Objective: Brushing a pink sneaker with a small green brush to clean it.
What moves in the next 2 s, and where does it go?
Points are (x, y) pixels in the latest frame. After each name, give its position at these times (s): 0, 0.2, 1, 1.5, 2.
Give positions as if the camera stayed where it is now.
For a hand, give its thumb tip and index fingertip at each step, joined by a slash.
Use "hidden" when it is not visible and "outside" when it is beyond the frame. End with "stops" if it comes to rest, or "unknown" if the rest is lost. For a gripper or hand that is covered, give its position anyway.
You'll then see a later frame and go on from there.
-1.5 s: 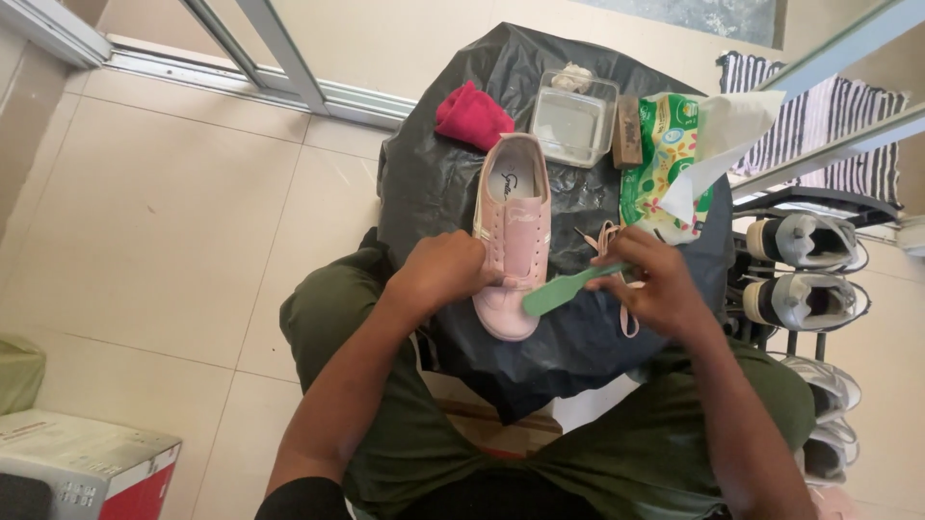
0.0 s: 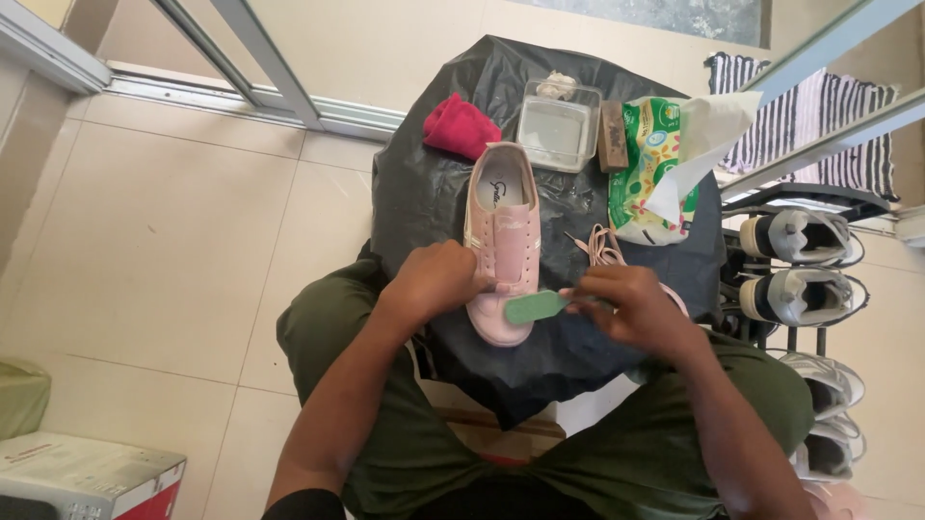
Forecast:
small green brush: (552, 302) (521, 327) (538, 314) (527, 317) (520, 318)
right hand: (571, 305)/(576, 311) (543, 326)/(544, 335) (555, 310)/(564, 318) (546, 315)/(548, 320) (535, 319)/(536, 318)

